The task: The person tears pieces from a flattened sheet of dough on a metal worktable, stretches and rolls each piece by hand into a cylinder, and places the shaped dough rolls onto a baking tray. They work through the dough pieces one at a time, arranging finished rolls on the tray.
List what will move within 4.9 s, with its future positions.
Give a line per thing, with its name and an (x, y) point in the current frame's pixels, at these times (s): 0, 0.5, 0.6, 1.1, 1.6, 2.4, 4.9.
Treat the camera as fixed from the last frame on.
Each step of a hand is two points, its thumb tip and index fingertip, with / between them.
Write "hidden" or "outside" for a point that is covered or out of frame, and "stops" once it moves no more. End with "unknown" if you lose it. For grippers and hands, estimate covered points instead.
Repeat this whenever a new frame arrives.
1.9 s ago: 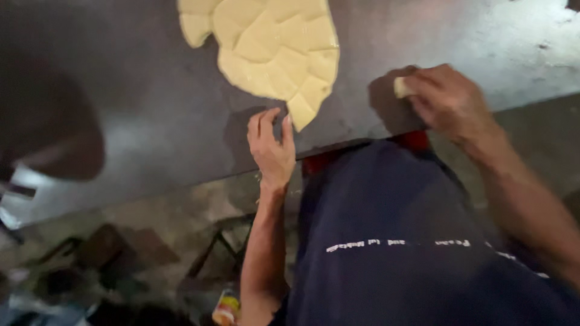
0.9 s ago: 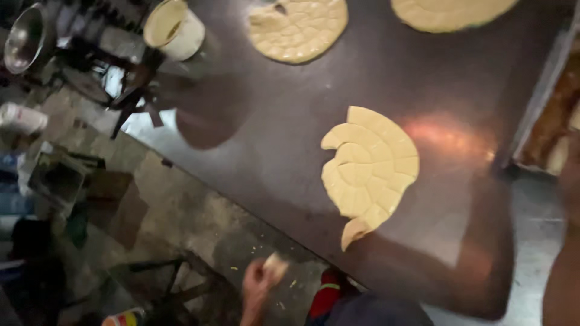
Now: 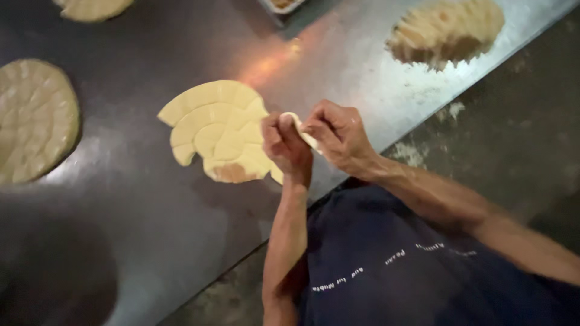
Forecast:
pale dough piece: (301, 130) (318, 80) (345, 75) (359, 89) (316, 72) (334, 112) outside
left hand: (293, 124)/(295, 127) (285, 60)/(287, 66) (307, 58)/(307, 54) (340, 78)/(345, 74) (285, 49)/(288, 53) (356, 152)/(348, 123) (190, 262)/(180, 265)
right hand: (315, 108)/(318, 118) (358, 90)/(351, 86) (365, 79)/(356, 71) (370, 77)/(362, 76) (358, 104)/(356, 77) unknown

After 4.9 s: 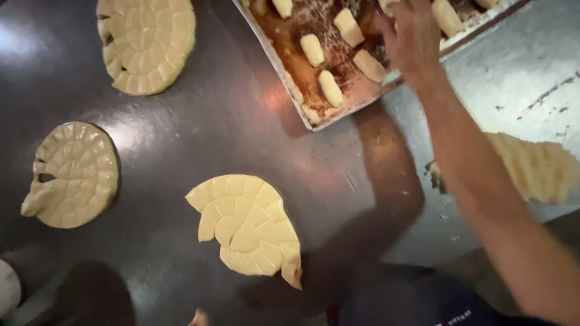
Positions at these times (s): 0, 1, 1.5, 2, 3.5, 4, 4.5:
pale dough piece: (199, 318) (339, 243) (276, 206) (352, 213) (349, 231) (418, 80) outside
small dough chunk: hidden hidden hidden hidden hidden (225, 239) (252, 234)
left hand: (196, 306)/(187, 307) (333, 240)/(329, 236) (320, 263)/(307, 255) (374, 273)/(368, 235) (341, 265)/(337, 253) (232, 245)/(221, 241) (176, 292)/(170, 294)
right hand: (376, 33)/(379, 25) (365, 224)/(364, 230) (450, 169)/(475, 140) (542, 159)/(552, 157) (363, 248)/(356, 238) (436, 102)/(443, 83) (415, 10)/(420, 6)

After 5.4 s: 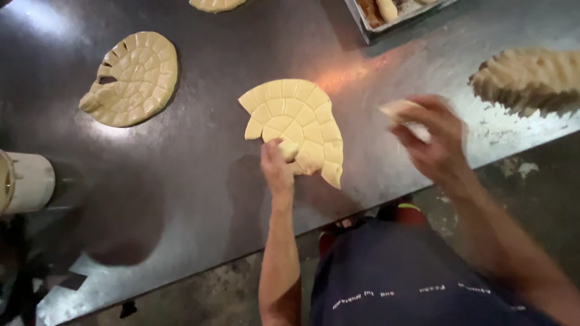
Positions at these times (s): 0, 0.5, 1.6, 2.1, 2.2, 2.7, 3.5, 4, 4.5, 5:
small dough chunk: (397, 110) (381, 100) stops
pale dough piece: (288, 149) (355, 125) (340, 172) (348, 176) (349, 174) (343, 175) (367, 138) (372, 150) (402, 156) (412, 143)
left hand: (273, 144)/(282, 142) (353, 131)/(357, 128) (334, 163)/(338, 159) (347, 162)/(352, 161) (348, 161)/(353, 161) (341, 163)/(344, 160) (372, 133)/(372, 135) (380, 98)/(378, 105) (430, 199)/(436, 171) (425, 185)/(422, 164)
right hand: (389, 126)/(399, 111) (359, 128)/(365, 126) (362, 63)/(373, 24) (385, 92)/(392, 65) (395, 87)/(409, 54) outside (392, 131)/(393, 138) (432, 137)/(427, 146) unknown

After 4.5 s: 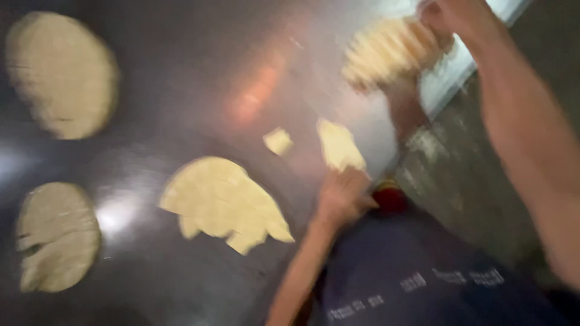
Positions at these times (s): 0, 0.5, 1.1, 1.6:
pale dough piece: (340, 147) (339, 135) (341, 134) (339, 143)
left hand: (373, 194)/(364, 167) (366, 178)/(354, 159) (337, 150)/(336, 139) (340, 168)/(334, 152)

